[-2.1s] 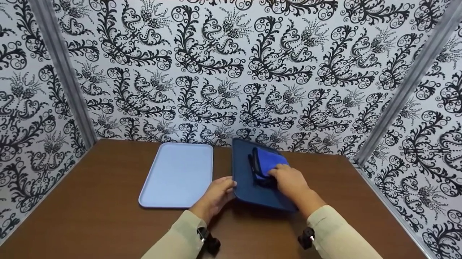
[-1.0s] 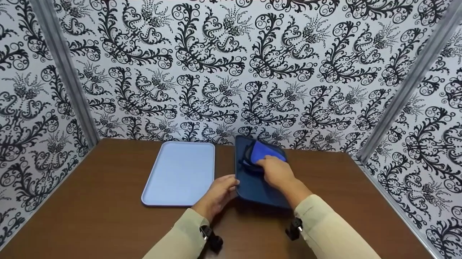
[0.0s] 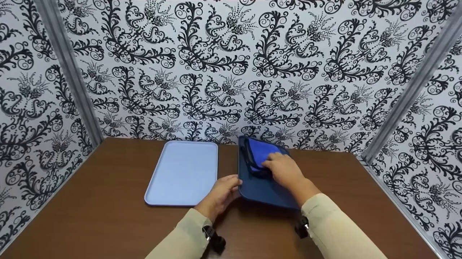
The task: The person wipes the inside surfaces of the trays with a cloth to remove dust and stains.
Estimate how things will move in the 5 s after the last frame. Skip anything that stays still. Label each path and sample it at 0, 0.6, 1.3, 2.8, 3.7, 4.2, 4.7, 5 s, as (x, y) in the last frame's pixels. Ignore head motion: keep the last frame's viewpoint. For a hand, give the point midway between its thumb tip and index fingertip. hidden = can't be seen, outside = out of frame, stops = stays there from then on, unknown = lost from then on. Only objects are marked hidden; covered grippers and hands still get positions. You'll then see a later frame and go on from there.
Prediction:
blue cloth with black trim: (262, 156) (272, 157) (274, 157) (258, 157) (262, 160) (269, 160) stops
right hand: (268, 169) (279, 169) (277, 171) (258, 171) (269, 173) (276, 174) (278, 175) (272, 176)

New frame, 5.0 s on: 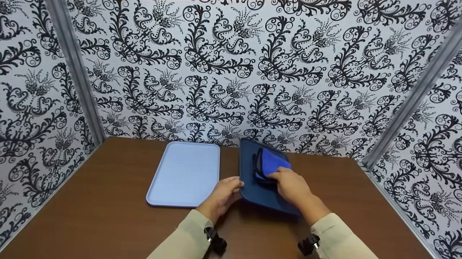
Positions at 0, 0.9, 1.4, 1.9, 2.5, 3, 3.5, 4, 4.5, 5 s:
dark blue tray: (267, 175) (267, 174) (267, 174) (268, 175) (271, 178) (278, 180) (286, 180) stops
blue cloth with black trim: (271, 165) (262, 171) (265, 176) (272, 179) (285, 179) (296, 179) (304, 172) (302, 173) (300, 174) (298, 175)
left hand: (245, 184) (247, 184) (247, 185) (247, 184) (250, 186) (257, 188) (264, 192) (261, 198) (258, 199) (247, 184)
right hand: (274, 180) (268, 187) (273, 190) (281, 193) (305, 178) (314, 173) (325, 166) (323, 167) (318, 168) (316, 169)

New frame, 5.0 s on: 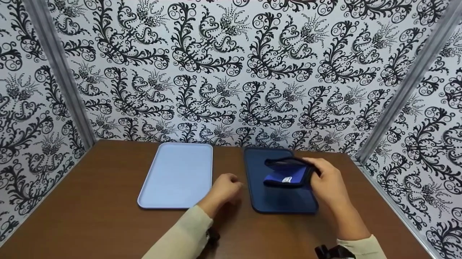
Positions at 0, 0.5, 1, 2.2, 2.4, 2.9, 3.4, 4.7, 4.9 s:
light blue tray: (178, 175) (178, 175) (178, 175) (178, 175) (178, 175) (178, 175) (179, 175) (193, 168) (197, 168)
left hand: (240, 183) (205, 169) (170, 163) (147, 181) (147, 184) (147, 185) (147, 185) (167, 174) (172, 174)

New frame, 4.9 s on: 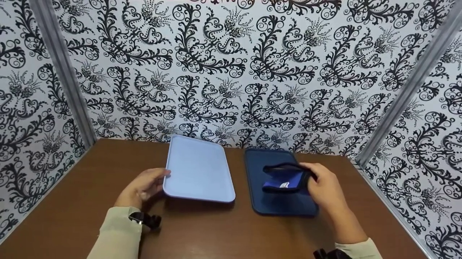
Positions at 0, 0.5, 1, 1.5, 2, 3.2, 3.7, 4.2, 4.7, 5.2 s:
light blue tray: (199, 168) (213, 170) (233, 172) (236, 169) (234, 168) stops
blue cloth with black trim: (287, 179) (288, 178) (286, 170) (268, 181) (264, 180) (258, 185) (250, 188) (245, 190) (248, 191) (254, 186)
left hand: (173, 174) (187, 175) (207, 180) (212, 179) (215, 180) (216, 185) stops
right hand: (307, 171) (307, 170) (308, 166) (286, 179) (276, 193) (258, 201) (250, 205) (245, 209) (251, 208) (261, 201)

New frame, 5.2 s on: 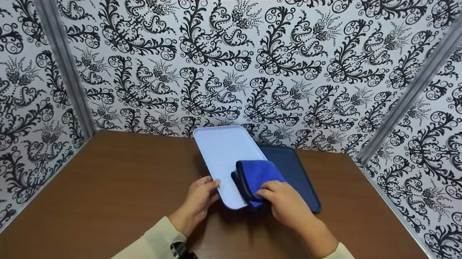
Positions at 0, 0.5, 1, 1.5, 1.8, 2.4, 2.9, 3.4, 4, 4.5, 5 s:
blue cloth with black trim: (258, 182) (261, 180) (261, 180) (258, 183) (255, 185) (249, 187) (244, 185) (242, 179) (247, 169) (249, 164) (248, 161)
right hand: (264, 197) (268, 195) (268, 196) (262, 201) (258, 203) (249, 205) (241, 202) (242, 196) (249, 185) (252, 179) (247, 176)

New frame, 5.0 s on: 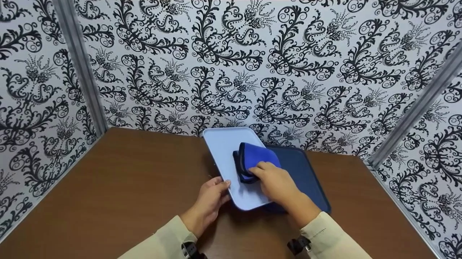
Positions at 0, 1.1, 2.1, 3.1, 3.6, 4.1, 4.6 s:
blue cloth with black trim: (257, 161) (248, 164) (240, 162) (250, 155) (253, 153) (251, 154) (244, 155)
right hand: (257, 176) (246, 182) (239, 178) (251, 169) (253, 167) (248, 168) (242, 169)

